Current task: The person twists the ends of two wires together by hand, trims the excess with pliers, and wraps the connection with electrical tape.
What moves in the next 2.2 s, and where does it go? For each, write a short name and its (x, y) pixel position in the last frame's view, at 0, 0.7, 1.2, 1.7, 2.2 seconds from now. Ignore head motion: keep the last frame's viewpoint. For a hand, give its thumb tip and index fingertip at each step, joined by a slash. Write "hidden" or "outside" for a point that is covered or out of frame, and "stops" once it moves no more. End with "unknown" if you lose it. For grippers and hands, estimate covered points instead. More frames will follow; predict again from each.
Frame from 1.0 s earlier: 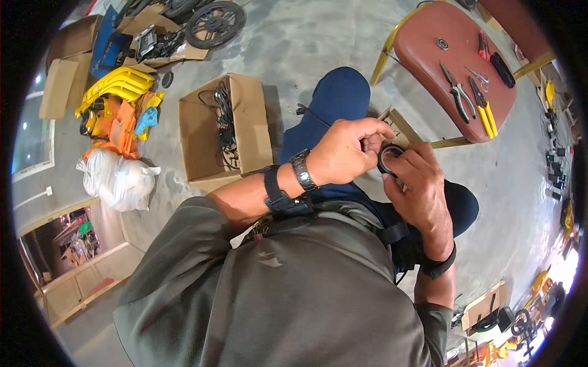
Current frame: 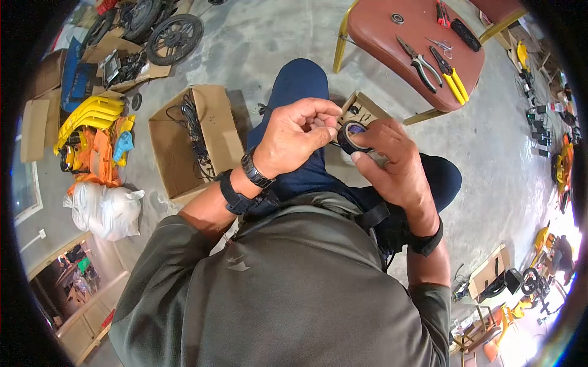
roll of black electrical tape: (353, 138) (345, 122) (342, 128) (339, 134) (337, 131)
thin black wire with connector: (265, 109) (274, 109) stops
left hand: (332, 133)/(337, 112) (341, 140)/(336, 132) (342, 146)/(342, 135) (343, 152)/(344, 137) (341, 147)/(343, 135)
right hand: (360, 158)/(358, 141) (358, 143)/(358, 131) (358, 142)/(360, 130) (361, 140)/(361, 131) (363, 136)/(359, 123)

